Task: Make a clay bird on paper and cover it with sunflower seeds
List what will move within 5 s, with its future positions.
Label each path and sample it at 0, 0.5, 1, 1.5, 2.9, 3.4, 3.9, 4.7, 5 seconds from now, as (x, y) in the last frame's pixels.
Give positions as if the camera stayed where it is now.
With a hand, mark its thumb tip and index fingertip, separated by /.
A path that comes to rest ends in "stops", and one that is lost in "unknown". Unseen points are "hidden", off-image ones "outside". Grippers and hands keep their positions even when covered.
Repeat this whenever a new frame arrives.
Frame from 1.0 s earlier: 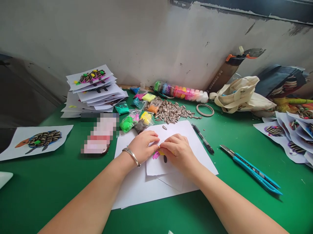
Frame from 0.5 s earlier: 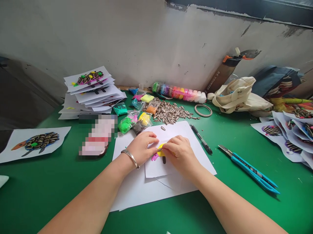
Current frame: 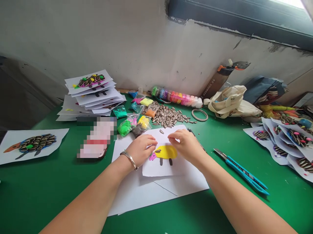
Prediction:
striped sunflower seed: (161, 131) (159, 130) (161, 153) (158, 152) stops
left hand: (154, 146)/(159, 147) (153, 146)/(158, 145) (154, 148)/(158, 146) (155, 148)/(158, 148) (155, 152)/(158, 150) (155, 152)/(158, 150) (155, 152)/(158, 149) (155, 149)/(159, 148) (155, 148)/(159, 147)
right hand: (171, 139)/(167, 141) (164, 132)/(162, 135) (167, 155)/(160, 157) (161, 151)/(158, 155) (164, 152)/(161, 157) (162, 151)/(161, 158) (164, 152)/(161, 157) (165, 152)/(162, 155) (166, 151)/(163, 155)

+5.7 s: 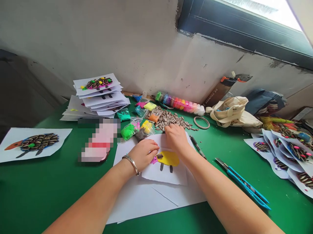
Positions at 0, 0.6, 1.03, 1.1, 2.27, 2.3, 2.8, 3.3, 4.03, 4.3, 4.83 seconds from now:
left hand: (157, 150)/(161, 153) (158, 153)/(161, 154) (158, 157)/(161, 154) (158, 157)/(161, 153) (158, 158)/(161, 155) (158, 158)/(161, 155) (159, 154)/(161, 155) (157, 157)/(161, 155) stops
right hand: (169, 133)/(167, 134) (171, 160)/(164, 160) (167, 160)/(159, 160) (167, 160)/(160, 160) (164, 158)/(160, 162) (164, 159)/(160, 162) (167, 158)/(164, 162) (167, 159)/(164, 163) (168, 159)/(161, 159) (169, 160)/(163, 159) (174, 154)/(168, 152)

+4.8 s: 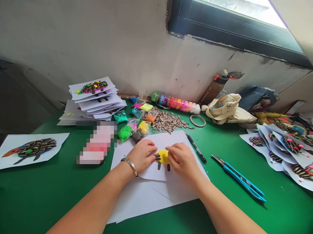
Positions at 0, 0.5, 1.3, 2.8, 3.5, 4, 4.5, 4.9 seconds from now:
striped sunflower seed: hidden (167, 130) (163, 152) (160, 152) stops
striped sunflower seed: hidden hidden hidden hidden hidden (167, 127) (163, 154) (162, 153)
right hand: (171, 153)/(165, 151) (171, 133)/(170, 136) (167, 152)/(164, 152) (165, 152)/(162, 154) (175, 135)/(171, 137) (171, 129)/(168, 131) (169, 155)/(163, 156) (166, 152)/(163, 155)

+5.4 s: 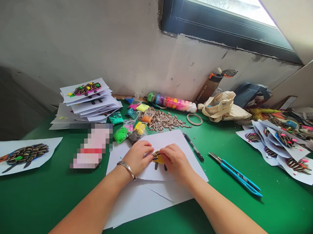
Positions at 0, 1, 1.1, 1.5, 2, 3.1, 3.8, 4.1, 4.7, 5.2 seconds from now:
striped sunflower seed: hidden hidden hidden hidden hidden hidden (159, 129) (167, 147) stops
left hand: (152, 155)/(155, 153) (152, 155)/(157, 154) (152, 155)/(158, 154) (152, 155)/(157, 154) (152, 155)/(157, 154) (152, 158)/(154, 159) (152, 164)/(156, 156) (151, 161)/(154, 154) (147, 160)/(146, 166) (150, 169)/(148, 168)
right hand: (163, 153)/(159, 156) (163, 154)/(160, 158) (162, 154)/(160, 158) (163, 153)/(160, 157) (162, 154)/(157, 157) (162, 132)/(161, 134) (162, 133)/(160, 134) (174, 150)/(168, 148) stops

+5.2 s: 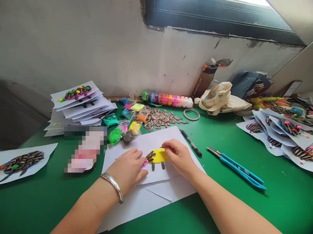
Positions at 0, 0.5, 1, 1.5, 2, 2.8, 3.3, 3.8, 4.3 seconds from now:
striped sunflower seed: (162, 147) (163, 147) (160, 152) (156, 155) (156, 158) stops
left hand: (145, 169)/(144, 168) (145, 172)/(143, 168) (145, 172)/(143, 168) (146, 167)/(146, 155) stops
right hand: (169, 149)/(162, 148) (169, 150)/(162, 149) (166, 155)/(159, 153) (162, 156)/(156, 158) (162, 159)/(158, 162) (156, 158)/(154, 162) (160, 156)/(158, 158) (158, 155)/(158, 160) (160, 153)/(159, 157)

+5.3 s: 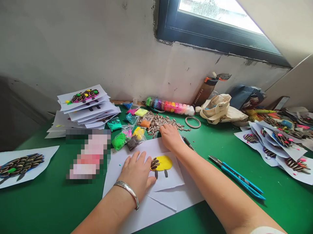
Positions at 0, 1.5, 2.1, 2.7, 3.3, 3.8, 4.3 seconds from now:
striped sunflower seed: (161, 128) (158, 165) stops
right hand: (164, 132)/(161, 133) (162, 165)/(158, 167) (166, 165)/(163, 169) (170, 157)/(167, 160) (162, 131)/(161, 133) (169, 137)/(164, 137) (155, 137)/(154, 139)

